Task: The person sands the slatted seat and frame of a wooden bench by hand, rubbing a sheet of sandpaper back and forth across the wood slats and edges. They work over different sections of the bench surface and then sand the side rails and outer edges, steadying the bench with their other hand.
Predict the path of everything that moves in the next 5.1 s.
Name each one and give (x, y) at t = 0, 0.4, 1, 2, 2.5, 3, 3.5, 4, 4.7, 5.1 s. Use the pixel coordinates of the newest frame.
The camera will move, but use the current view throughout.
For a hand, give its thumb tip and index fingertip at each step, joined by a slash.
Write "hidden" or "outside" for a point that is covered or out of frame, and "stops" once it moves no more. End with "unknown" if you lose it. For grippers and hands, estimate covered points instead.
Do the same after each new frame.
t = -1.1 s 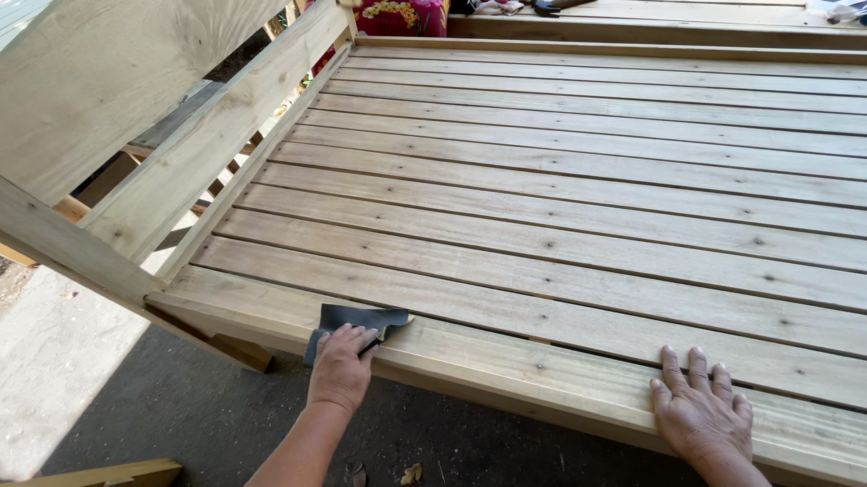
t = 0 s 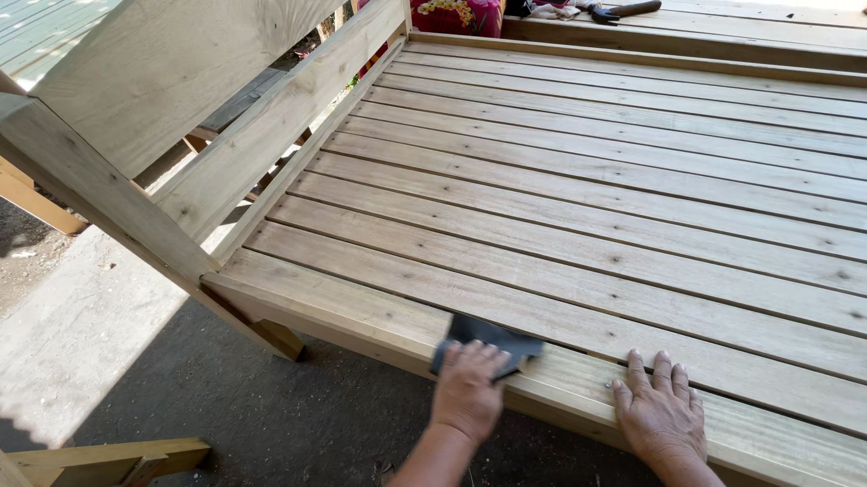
dark sandpaper sheet: (485, 344) (378, 306) (381, 305) (381, 303) (380, 307) (402, 321) (396, 312) (380, 309) (255, 293) (320, 333)
left hand: (502, 374)/(505, 354) (399, 322)/(396, 311) (403, 324)/(404, 313) (402, 323)/(402, 314) (406, 332)/(404, 316) (425, 345)/(427, 340) (419, 332)/(413, 316) (408, 335)/(399, 306) (281, 305)/(269, 296) (327, 320)/(337, 328)
right hand: (612, 373)/(633, 344) (483, 358)/(481, 357) (450, 347)/(450, 349) (453, 347)/(451, 347) (534, 325)/(532, 340) (531, 325)/(530, 324) (517, 331)/(519, 330) (493, 304)/(488, 304) (401, 299)/(396, 266) (409, 297)/(409, 267)

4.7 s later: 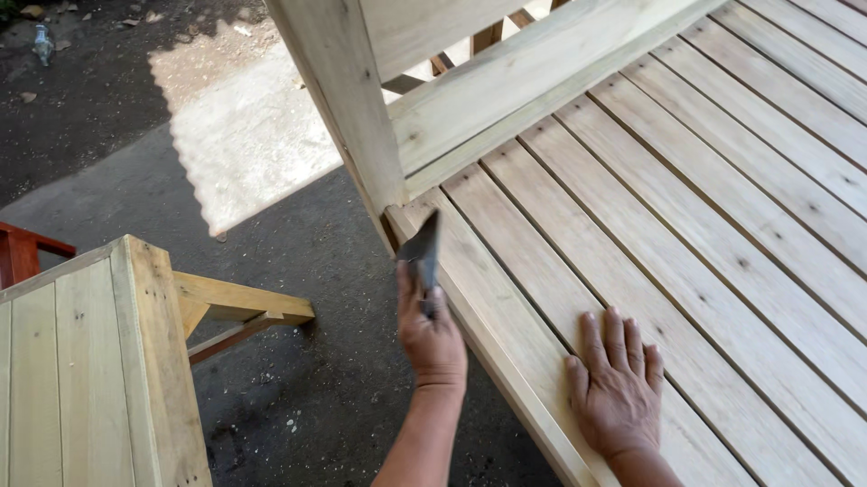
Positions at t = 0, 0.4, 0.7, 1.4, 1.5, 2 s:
dark sandpaper sheet: (421, 257) (461, 334) (419, 274) (410, 275) (448, 326) (459, 295)
left hand: (441, 290)/(433, 266) (478, 330)/(480, 337) (441, 285)/(441, 285) (428, 281)/(458, 282) (457, 319)/(487, 325) (490, 297)/(450, 274)
right hand: (573, 357)/(590, 312) (582, 358)/(602, 318) (586, 362)/(610, 322) (533, 326)/(563, 279) stops

